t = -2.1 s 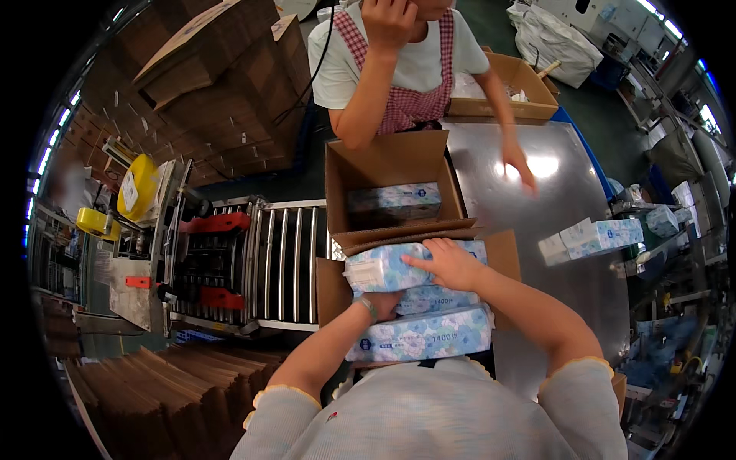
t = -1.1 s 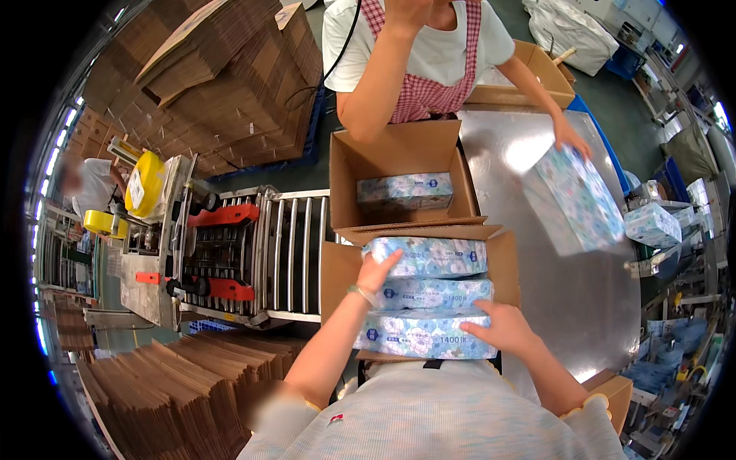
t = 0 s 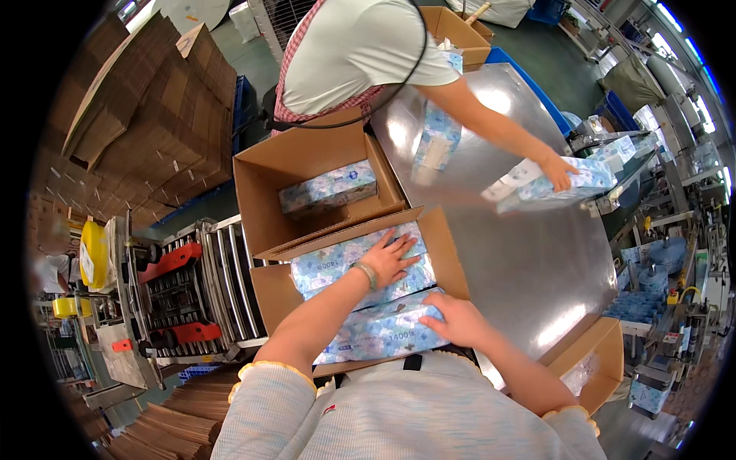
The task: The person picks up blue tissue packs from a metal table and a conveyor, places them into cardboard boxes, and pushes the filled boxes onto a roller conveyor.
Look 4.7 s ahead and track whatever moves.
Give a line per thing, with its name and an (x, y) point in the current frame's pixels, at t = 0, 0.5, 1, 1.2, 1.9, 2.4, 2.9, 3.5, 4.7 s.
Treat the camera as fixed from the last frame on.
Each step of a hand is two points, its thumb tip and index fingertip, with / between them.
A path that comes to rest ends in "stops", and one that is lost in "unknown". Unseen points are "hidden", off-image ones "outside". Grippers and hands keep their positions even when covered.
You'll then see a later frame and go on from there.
brown cardboard box: (362, 293) (362, 293) (362, 293) (362, 293) (264, 321) (230, 316) (235, 322) (184, 292) (148, 332)
left hand: (406, 276)/(417, 256) (352, 344)/(343, 337) (352, 318)/(328, 276) (340, 319)/(325, 288) (226, 343)/(220, 335) (230, 338)/(213, 312) (241, 327)/(223, 313) (201, 293)/(182, 282) unknown
right hand: (425, 318)/(430, 302) (412, 324)/(411, 319) (445, 276)/(448, 262) (459, 267)/(466, 245) (335, 315)/(338, 294) (264, 329)/(259, 292) (292, 322)/(312, 306) (227, 276)/(244, 274) (330, 288)/(332, 290)

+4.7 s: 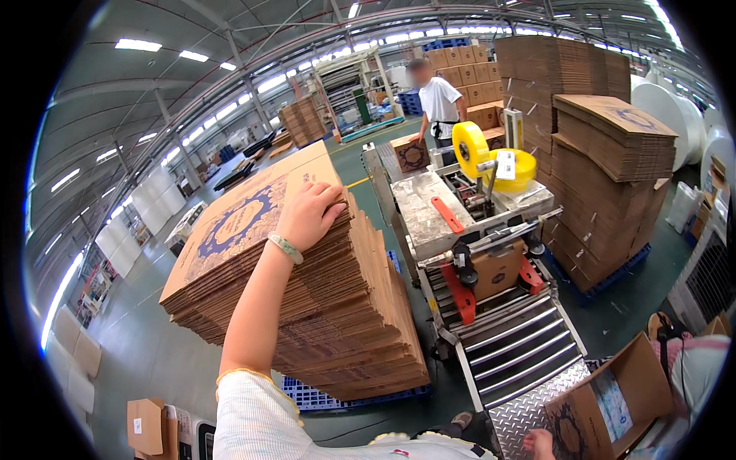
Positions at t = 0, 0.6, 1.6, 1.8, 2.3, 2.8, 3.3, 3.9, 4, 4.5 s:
brown cardboard box: (244, 219) (320, 272) (545, 429) (535, 443) outside outside (542, 425) outside outside (553, 456)
left hand: (337, 210)/(340, 194) (399, 294)/(372, 290) (540, 396)/(530, 357) (520, 406)/(529, 356) outside/(554, 457) outside (512, 360)/(517, 340) (559, 424)/(563, 418) (548, 427)/(561, 407) (511, 399)/(522, 376)
right hand: (532, 430)/(529, 431) (528, 457)/(530, 454) outside outside outside outside (561, 456)/(563, 457) (521, 442)/(525, 439) (533, 447)/(532, 452) outside

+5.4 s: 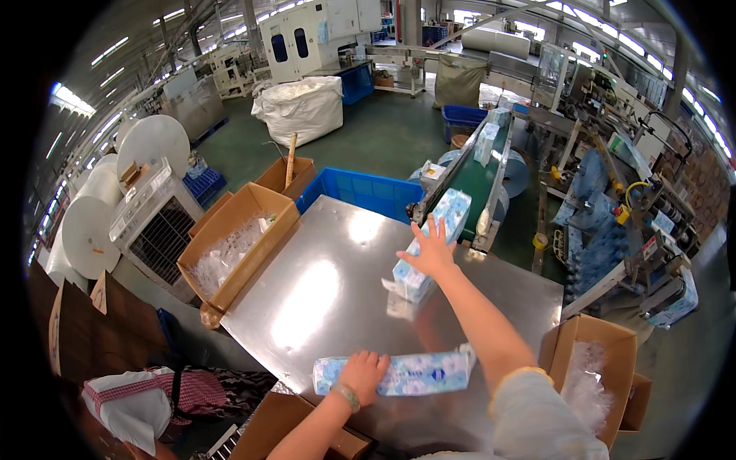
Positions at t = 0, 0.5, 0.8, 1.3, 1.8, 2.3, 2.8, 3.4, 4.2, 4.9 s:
blue tissue pack: (397, 375) (238, 427) outside outside (359, 457) (359, 457) (359, 457) (359, 457) hidden hidden
blue tissue pack: (435, 242) (422, 376) (421, 392) outside (338, 449) stops
blue tissue pack: (488, 143) (488, 143) (488, 143) (488, 143) (488, 143) (399, 297) (388, 364) (253, 408) outside (309, 442)
blue tissue pack: hidden hidden hidden hidden (460, 171) (460, 171) (464, 192) (426, 332) outside outside
left hand: (373, 387)/(384, 361) outside/(231, 445) outside outside outside (350, 396)/(341, 377) (372, 387)/(376, 352) outside/(247, 431) outside/(360, 459) (352, 449)/(326, 425)
right hand: (401, 265)/(418, 232) (428, 380)/(434, 364) (429, 384)/(413, 347) outside (307, 423)/(304, 413) (365, 328)/(377, 312) (425, 224)/(441, 207) (427, 361)/(436, 344) outside (482, 386)/(483, 375)

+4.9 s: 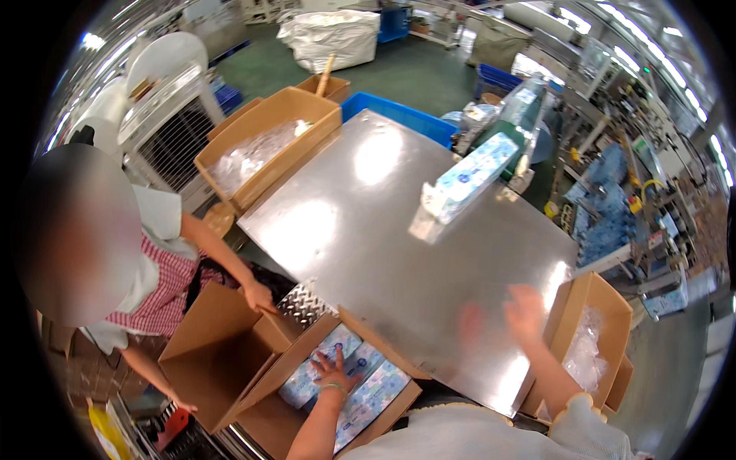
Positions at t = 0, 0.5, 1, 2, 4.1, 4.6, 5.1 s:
blue tissue pack: hidden hidden hidden (420, 234) (328, 366) (335, 378) (341, 387)
blue tissue pack: hidden hidden hidden (434, 160) (452, 295) (285, 458) (315, 369)
small clear plastic packet: hidden (556, 382) (592, 360) hidden hidden hidden hidden
left hand: (362, 377)/(337, 348) (319, 393)/(311, 376) (345, 383)/(343, 373) (313, 394)/(315, 392) (325, 431)/(288, 414) (350, 412)/(332, 389) (334, 407)/(299, 393)
right hand: (514, 313)/(517, 301) (546, 392)/(550, 387) (581, 361)/(577, 362) (349, 357)/(351, 352) (466, 317)/(482, 282) (334, 438)/(293, 455) (347, 384)/(323, 360)

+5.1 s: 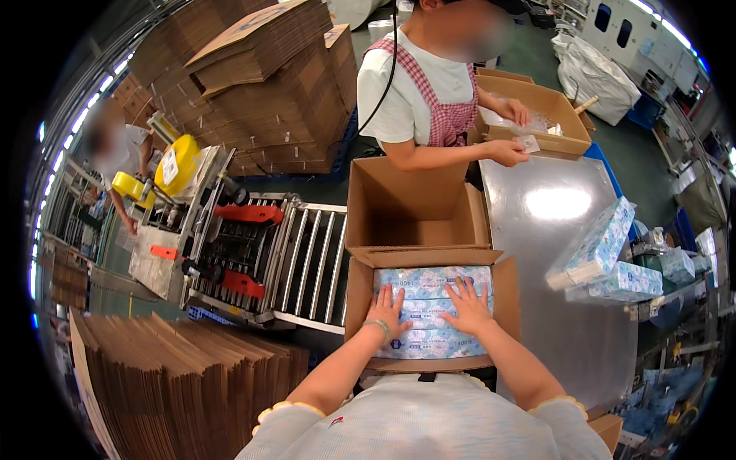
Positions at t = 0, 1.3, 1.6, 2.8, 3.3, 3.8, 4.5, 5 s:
brown cardboard box: (431, 310) (292, 283) (289, 283) (236, 235) (207, 249) (207, 249) hidden hidden
blue tissue pack: (430, 313) (297, 291) hidden hidden hidden hidden hidden hidden
blue tissue pack: (431, 283) (302, 267) hidden hidden hidden hidden hidden hidden
brown cardboard box: hidden (94, 391) (94, 391) (94, 391) (94, 391) (105, 416) (234, 307) (378, 300)
left hand: (412, 319)/(401, 286) (282, 331)/(285, 306) (302, 258)/(287, 228) (258, 250)/(245, 234) (156, 356)/(147, 346) (100, 366)/(94, 359) (233, 388)/(148, 329) (336, 266)/(295, 256)
right hand: (442, 314)/(446, 283) (323, 318)/(331, 287) (340, 311)/(365, 282) (280, 236)/(294, 243) (322, 298)/(326, 307) (375, 292)/(374, 297) (385, 355)/(387, 298) (431, 330)/(437, 325)

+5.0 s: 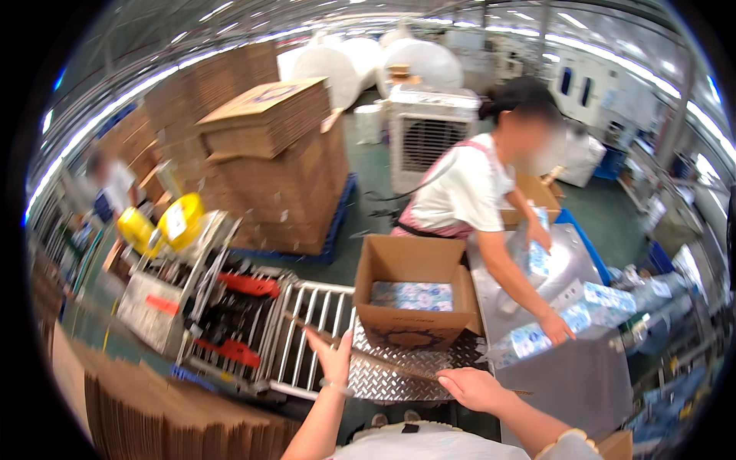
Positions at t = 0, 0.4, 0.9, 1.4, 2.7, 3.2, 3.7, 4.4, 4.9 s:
brown cardboard box: (391, 362) (396, 376) (444, 363) (451, 365) (444, 374) (437, 376) (496, 327) stops
blue tissue pack: hidden hidden hidden (599, 339) (599, 339) (599, 339) (597, 342) (547, 345) (521, 349)
left hand: (349, 335)/(307, 327) (341, 377)/(304, 339) (416, 404)/(416, 366) (427, 416)/(416, 400) (400, 374)/(384, 352) (344, 379)/(336, 363) (465, 359)/(473, 344) (525, 354)/(547, 324) (528, 358)/(550, 330)
right hand: (443, 381)/(445, 378) (463, 371)/(471, 368) (471, 393)/(475, 369) (456, 374)/(448, 352) (444, 389)/(452, 372) (508, 360)/(517, 346) (588, 327)/(595, 331) (597, 340)/(598, 349) (571, 364)/(569, 375)

